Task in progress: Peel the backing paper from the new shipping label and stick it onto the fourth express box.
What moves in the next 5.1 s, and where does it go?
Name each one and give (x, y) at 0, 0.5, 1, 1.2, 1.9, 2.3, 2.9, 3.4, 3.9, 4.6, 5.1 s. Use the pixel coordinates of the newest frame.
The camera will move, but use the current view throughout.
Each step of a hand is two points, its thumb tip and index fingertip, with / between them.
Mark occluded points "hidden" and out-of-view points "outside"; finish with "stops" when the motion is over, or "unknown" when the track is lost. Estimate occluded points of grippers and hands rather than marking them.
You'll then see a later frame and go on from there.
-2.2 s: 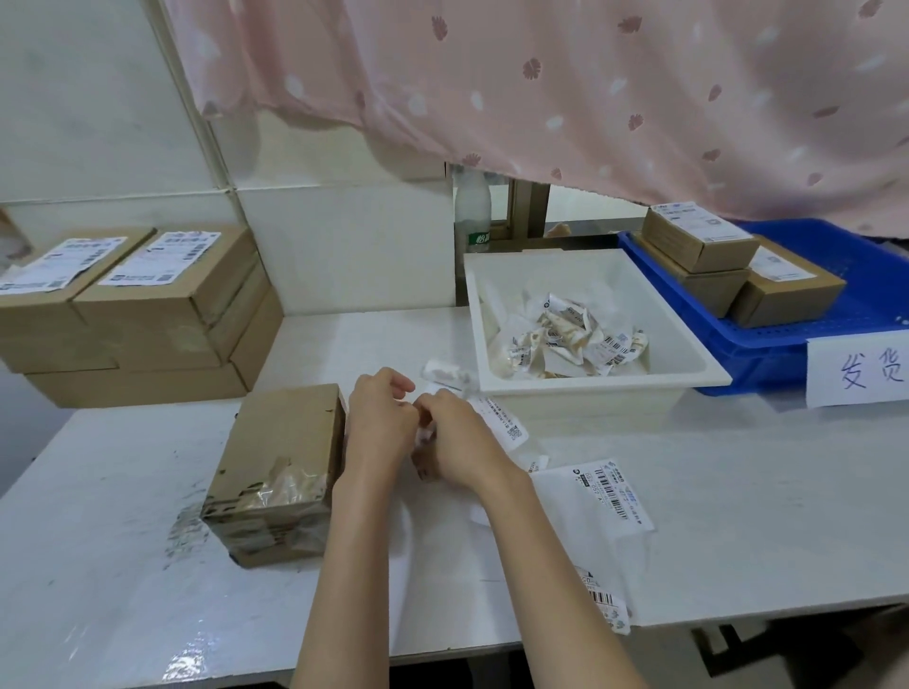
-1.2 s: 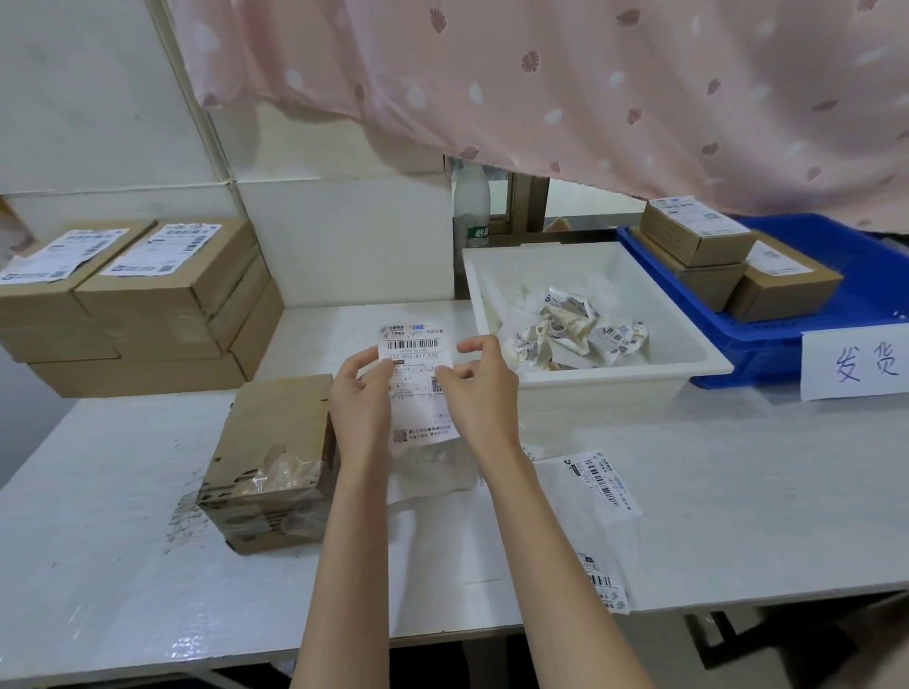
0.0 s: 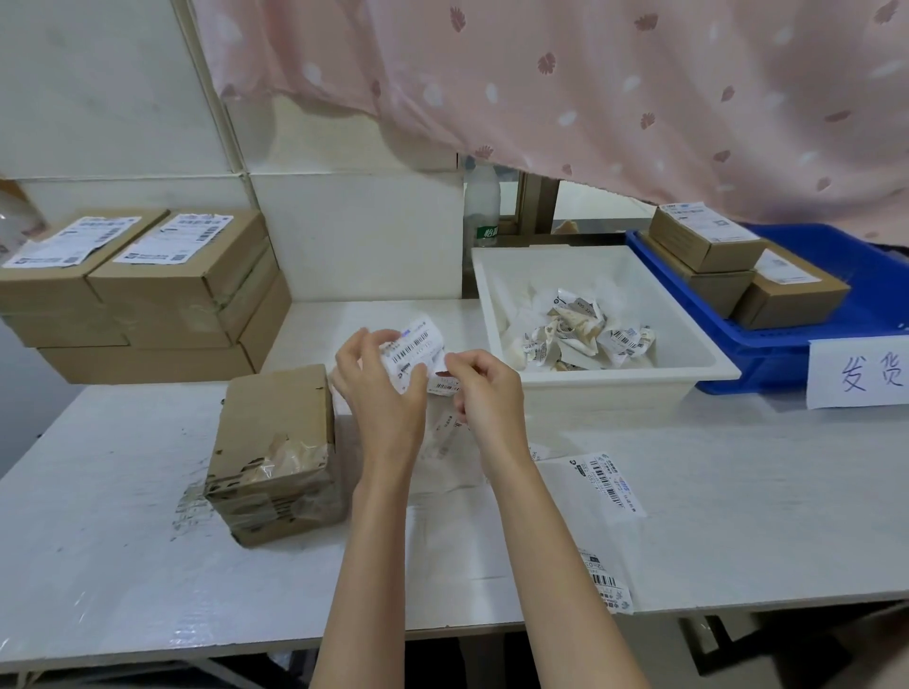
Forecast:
white printed shipping label: (416, 355) (451, 337) (448, 341) (444, 339) (439, 358) (434, 397) (439, 417) (418, 390) (417, 379) (410, 356) (414, 359)
left hand: (417, 365)/(401, 335) (445, 359)/(444, 356) (430, 354)/(435, 356) (426, 353)/(432, 357) (417, 360)/(438, 370) (430, 354)/(441, 369) (441, 346)/(438, 383) (412, 343)/(451, 379) (382, 330)/(404, 384) (386, 335)/(417, 382) (414, 354)/(402, 390)
right hand: (447, 362)/(443, 374) (454, 352)/(445, 363) (445, 357)/(435, 365) (441, 359)/(436, 370) (445, 364)/(436, 377) (439, 352)/(442, 390) (444, 366)/(459, 390) (436, 364)/(459, 380) (420, 368)/(433, 391) (424, 368)/(433, 384) (432, 369)/(444, 387)

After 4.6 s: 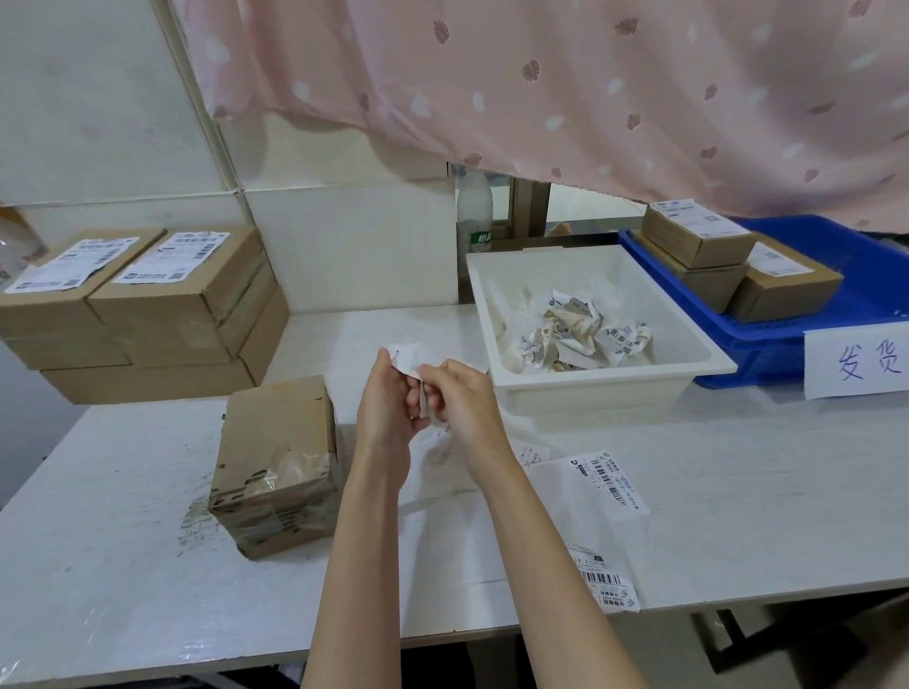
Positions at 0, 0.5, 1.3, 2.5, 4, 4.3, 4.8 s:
white printed shipping label: (408, 364) (412, 366) (404, 353) (405, 343) (407, 382) (420, 372) (419, 384)
left hand: (383, 343)/(416, 389) (412, 361)/(401, 398) (397, 355)/(398, 391) (445, 360)/(439, 393) (374, 365)/(414, 398) (424, 356)/(428, 379) (400, 369)/(429, 375)
right hand: (422, 374)/(431, 390) (430, 375)/(442, 393) (418, 379)/(419, 391) (449, 358)/(451, 384) (425, 383)/(426, 387) (431, 379)/(439, 386) (453, 380)/(447, 386)

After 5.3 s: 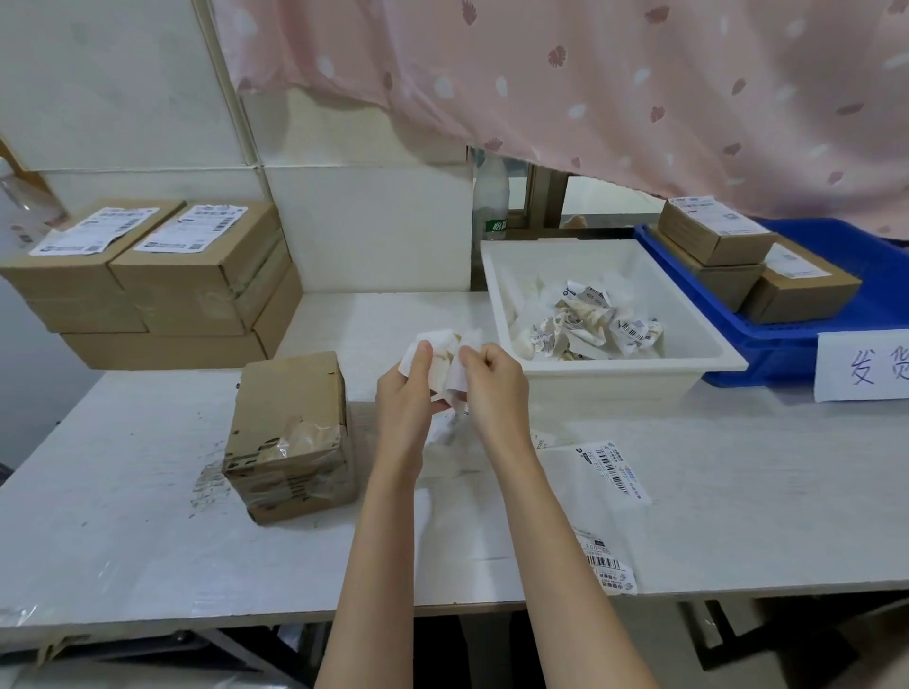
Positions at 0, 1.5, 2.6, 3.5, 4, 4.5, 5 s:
white printed shipping label: (432, 358) (425, 349) (405, 359) (414, 351) (406, 353) (420, 355) (426, 353)
translucent white backing paper: (459, 368) (459, 343) (450, 356) (468, 348) (475, 343) (479, 340) (471, 346)
left hand: (425, 345)/(454, 353) (413, 330)/(448, 338) (381, 376)/(398, 369) (390, 364)/(409, 358) (374, 347)/(419, 345) (438, 354)/(455, 371) (418, 359)/(439, 356)
right hand: (464, 350)/(481, 373) (439, 365)/(436, 371) (454, 350)/(456, 354) (462, 364)/(450, 366) (457, 359)/(471, 376) (457, 354)/(467, 376) (464, 359)/(453, 358)

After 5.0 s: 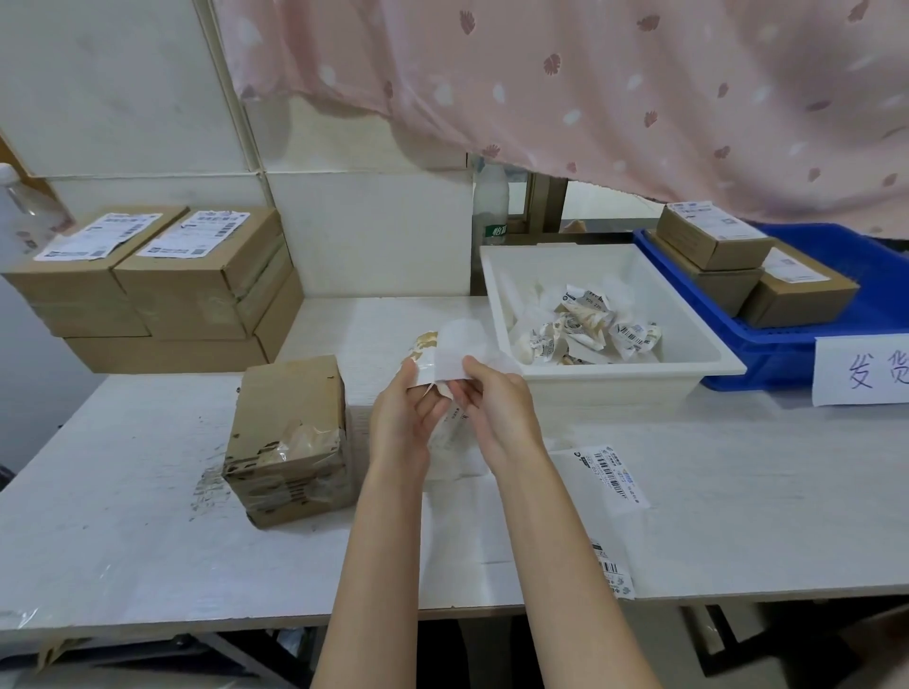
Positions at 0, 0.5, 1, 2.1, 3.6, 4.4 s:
white printed shipping label: (425, 357) (418, 357) (427, 360) (398, 338) (399, 363) (407, 369)
translucent white backing paper: (469, 349) (483, 354) (488, 357) (470, 335) (477, 338) (478, 345)
left hand: (417, 363)/(437, 360) (417, 361)/(435, 362) (418, 364)/(435, 361) (402, 350)/(455, 372) (428, 357)/(421, 368) (421, 342)/(431, 355)
right hand: (462, 363)/(451, 361) (449, 364)/(449, 387) (461, 369)/(460, 370) (424, 354)/(439, 369) (443, 341)/(454, 370) (447, 349)/(470, 370)

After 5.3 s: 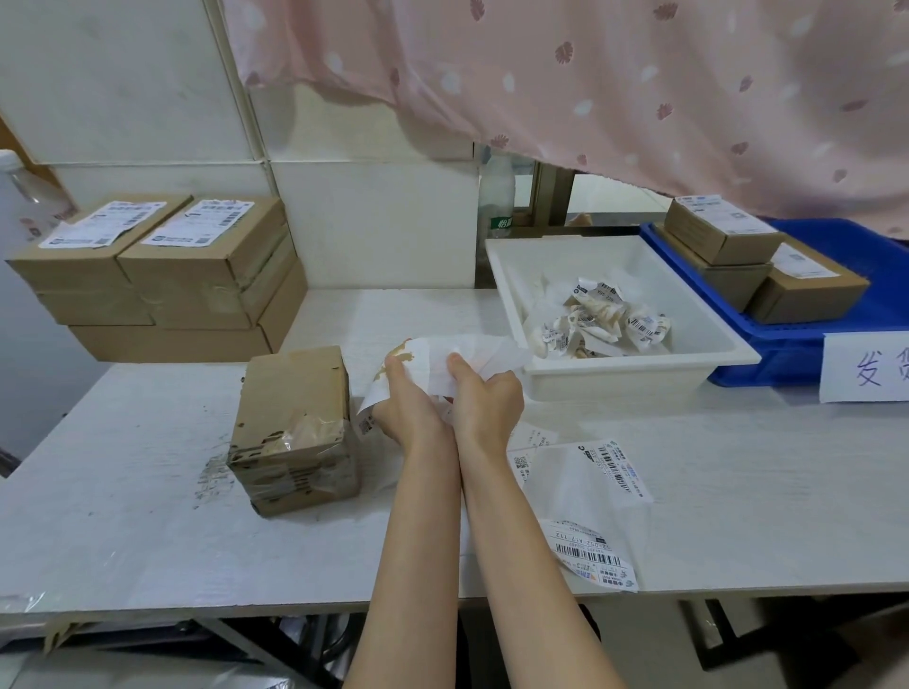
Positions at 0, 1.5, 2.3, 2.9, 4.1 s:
white printed shipping label: (402, 371) (399, 356) (441, 334) (449, 329) (410, 353)
translucent white backing paper: (484, 357) (480, 346) (511, 340) (504, 329) (484, 343)
left hand: (403, 357)/(412, 366) (406, 328)/(435, 340) (460, 345)/(465, 347) (475, 354)/(471, 370) (401, 371)/(413, 373)
right hand: (454, 355)/(451, 371) (438, 357)/(453, 349) (472, 352)/(472, 366) (476, 352)/(480, 369) (456, 382)/(450, 374)

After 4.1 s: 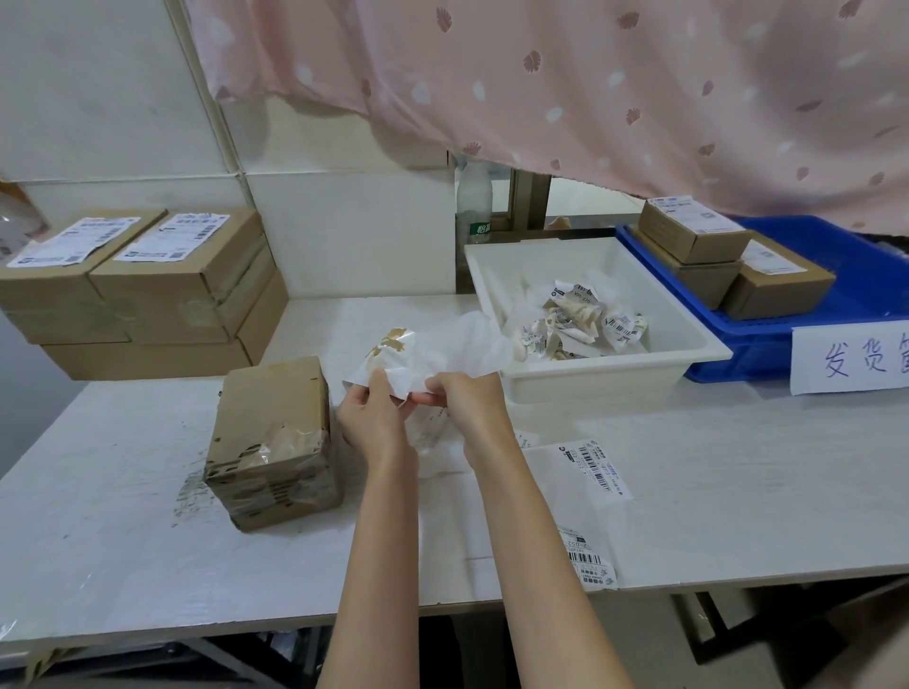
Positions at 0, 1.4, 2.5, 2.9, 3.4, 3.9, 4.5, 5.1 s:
white printed shipping label: (389, 361) (386, 344) (397, 349) (393, 353) (370, 359) (448, 355) stops
translucent white backing paper: (462, 348) (465, 324) (468, 304) (468, 313) (483, 293) (539, 274) (532, 305) (520, 307)
left hand: (381, 379)/(394, 380) (379, 356)/(403, 373) (387, 366)/(397, 383) (384, 371)/(395, 373) (360, 381)/(364, 365) (431, 370)/(433, 371) (436, 365)/(439, 368) (435, 364)/(438, 366)
right hand: (436, 388)/(429, 380) (425, 362)/(428, 377) (471, 351)/(464, 366) (482, 350)/(476, 366) (505, 344)/(504, 356) (576, 305)/(581, 298) (553, 352)/(552, 336) (555, 320)/(554, 341)

